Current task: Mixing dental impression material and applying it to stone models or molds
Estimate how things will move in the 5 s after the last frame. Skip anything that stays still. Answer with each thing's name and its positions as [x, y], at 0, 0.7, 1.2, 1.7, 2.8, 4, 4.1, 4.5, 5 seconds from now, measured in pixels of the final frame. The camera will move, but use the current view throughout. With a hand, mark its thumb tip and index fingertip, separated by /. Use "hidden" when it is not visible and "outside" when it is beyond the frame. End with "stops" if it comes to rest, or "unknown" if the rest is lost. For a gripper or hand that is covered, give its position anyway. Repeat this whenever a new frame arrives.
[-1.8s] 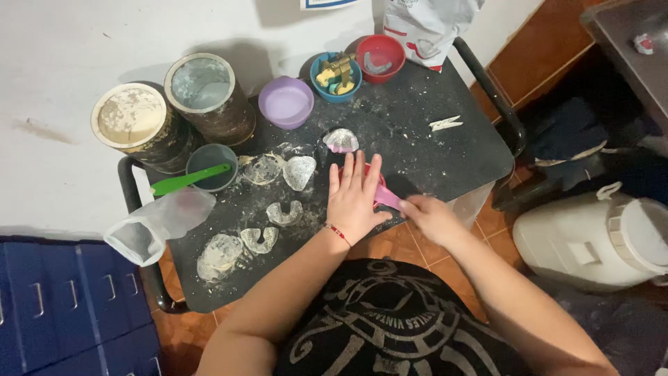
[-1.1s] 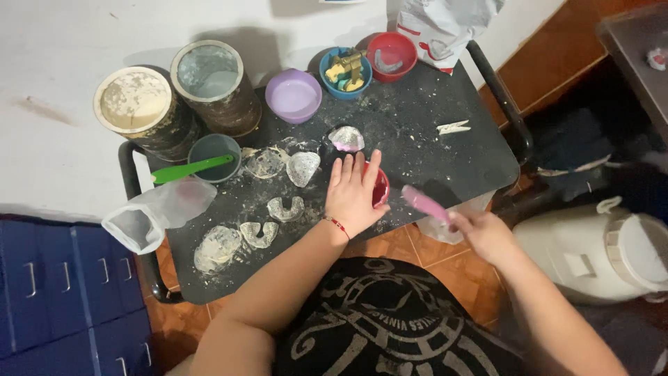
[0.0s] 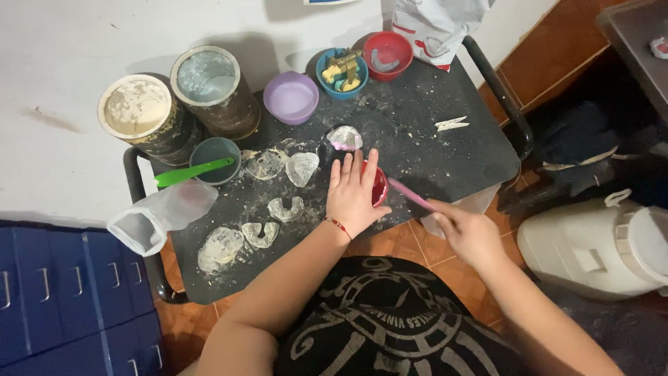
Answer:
red rubber mixing bowl: [378, 187] [378, 187] [378, 187] [378, 187] [371, 191] [395, 189] [398, 191] [409, 180] [408, 166]
pink plastic spatula: [422, 202] [437, 205] [382, 208] [419, 172] [391, 204] [400, 182] [399, 172] [388, 199] [396, 191]
left hand: [386, 213]/[374, 150] [391, 211]/[374, 149] [349, 235]/[375, 122] [322, 152]/[315, 137] [341, 159]/[364, 156] [369, 163]/[381, 150] [377, 154]/[392, 148] [389, 156]/[398, 139] [397, 147]/[396, 127]
right hand: [436, 218]/[430, 212] [454, 209]/[447, 213] [389, 220]/[380, 221] [423, 185]/[414, 190] [417, 206]/[401, 199] [436, 200]/[424, 186] [433, 193]/[423, 180] [427, 225]/[402, 200] [425, 215]/[410, 202]

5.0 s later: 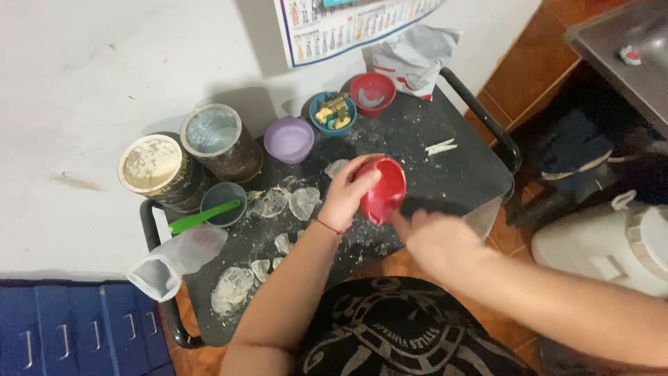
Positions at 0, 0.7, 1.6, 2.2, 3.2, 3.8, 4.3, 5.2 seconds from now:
red rubber mixing bowl: [382, 190] [388, 170] [361, 161] [370, 168] [381, 188] [372, 193] [373, 188] [393, 189]
pink plastic spatula: [390, 214] [409, 173] [402, 200] [405, 187] [421, 174] [427, 180] [410, 200] [424, 208]
left hand: [385, 173]/[384, 155] [385, 179]/[380, 148] [347, 171]/[347, 139] [352, 170]/[351, 140] [363, 161]/[391, 167] [360, 163]/[391, 176] [369, 171]/[384, 158] [353, 164]/[367, 162]
right hand: [420, 234]/[404, 223] [426, 183]/[426, 177] [411, 216]/[410, 197] [426, 202]/[415, 183] [449, 183]/[428, 169] [452, 185]/[432, 174] [438, 208]/[422, 195] [447, 216]/[432, 207]

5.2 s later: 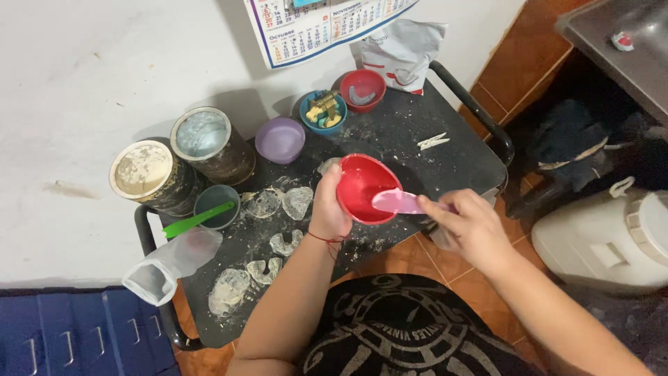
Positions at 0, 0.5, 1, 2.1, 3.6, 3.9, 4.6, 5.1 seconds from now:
red rubber mixing bowl: [367, 189] [402, 192] [430, 187] [439, 171] [466, 195] [408, 195] [350, 214] [351, 214]
pink plastic spatula: [414, 205] [432, 207] [463, 184] [474, 200] [527, 187] [457, 192] [399, 183] [408, 192]
left hand: [341, 163]/[355, 160] [388, 163]/[396, 156] [434, 183]/[428, 155] [441, 169]/[430, 140] [428, 195]/[428, 181] [377, 202]/[376, 188] [346, 236]/[328, 217] [339, 248]/[338, 242]
right hand: [437, 212]/[422, 204] [440, 213]/[438, 221] [490, 202]/[479, 181] [504, 215]/[493, 201] [525, 201]/[520, 204] [458, 197]/[450, 207] [410, 193]/[404, 180] [418, 203]/[418, 202]

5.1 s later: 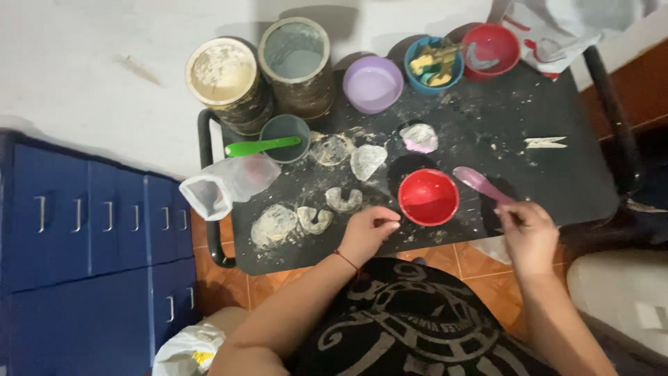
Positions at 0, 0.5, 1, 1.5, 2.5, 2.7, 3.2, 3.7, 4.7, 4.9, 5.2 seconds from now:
pink plastic spatula: [495, 193] [510, 203] stops
white and red powder bag: [558, 29] [558, 29] [558, 29] [558, 29] [558, 29] [558, 29] [558, 29] outside [509, 184] [493, 184] [479, 180]
left hand: [396, 225]/[398, 220] [386, 211]/[370, 234] [383, 240]/[387, 246] [400, 234]/[381, 242] [361, 168]/[358, 166] [466, 104]/[452, 106] outside outside [425, 183]/[423, 184] [418, 188]/[405, 186] [413, 188]/[375, 188]
right hand: [501, 209]/[502, 208] [505, 233]/[506, 256] [507, 255]/[488, 254] [482, 235]/[481, 229] [528, 246]/[531, 247] [587, 259]/[574, 271] [622, 308]/[642, 290] [592, 251]/[579, 236] [555, 223]/[564, 217] [557, 220]/[564, 201] [557, 213]/[561, 189]

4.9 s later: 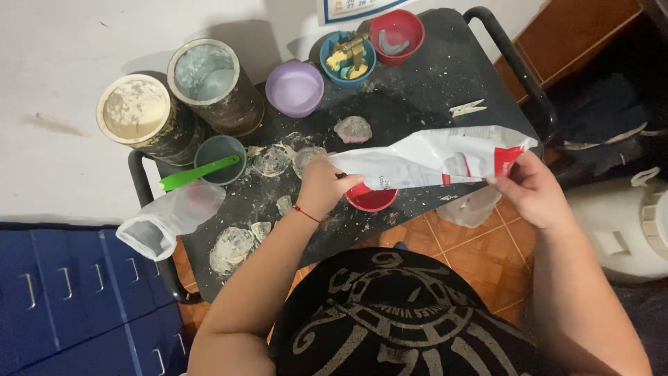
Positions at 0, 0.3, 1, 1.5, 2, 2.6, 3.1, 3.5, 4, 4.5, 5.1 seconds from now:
white and red powder bag: [430, 159] [416, 157] [415, 154] [407, 152] [400, 150] [400, 150] [402, 148] [403, 146] [404, 145] [403, 146] [423, 148]
left hand: [361, 179]/[350, 180] [358, 180]/[321, 189] [355, 181]/[322, 190] [353, 183]/[321, 194] [350, 185]/[346, 173] [351, 184]/[347, 173] [351, 182]/[345, 182] [354, 181]/[349, 167] [353, 178]/[347, 161] [351, 180]/[348, 168] [355, 166]/[337, 179]
right hand: [489, 178]/[490, 160] [484, 172]/[483, 150] [485, 162]/[483, 132] [479, 159]/[475, 128] [476, 161]/[474, 130] [475, 161]/[473, 130] [478, 158]/[476, 127] [481, 157]/[480, 127] [483, 155]/[482, 124] [485, 158]/[487, 128] [480, 179]/[488, 168]

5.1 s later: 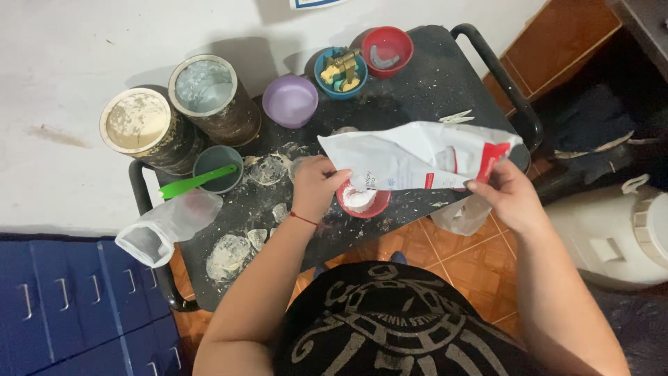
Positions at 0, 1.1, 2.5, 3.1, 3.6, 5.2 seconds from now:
white and red powder bag: [415, 157] [422, 155] [415, 150] [422, 152] [424, 152] [464, 0]
left hand: [348, 173]/[332, 186] [354, 169]/[343, 173] [351, 167]/[330, 181] [355, 166]/[335, 179] [356, 166]/[342, 176] outside
right hand: [469, 185]/[477, 174] [469, 192]/[473, 173] [475, 179]/[477, 164] [480, 182]/[480, 166] [480, 183]/[480, 171] [547, 252]/[541, 244]

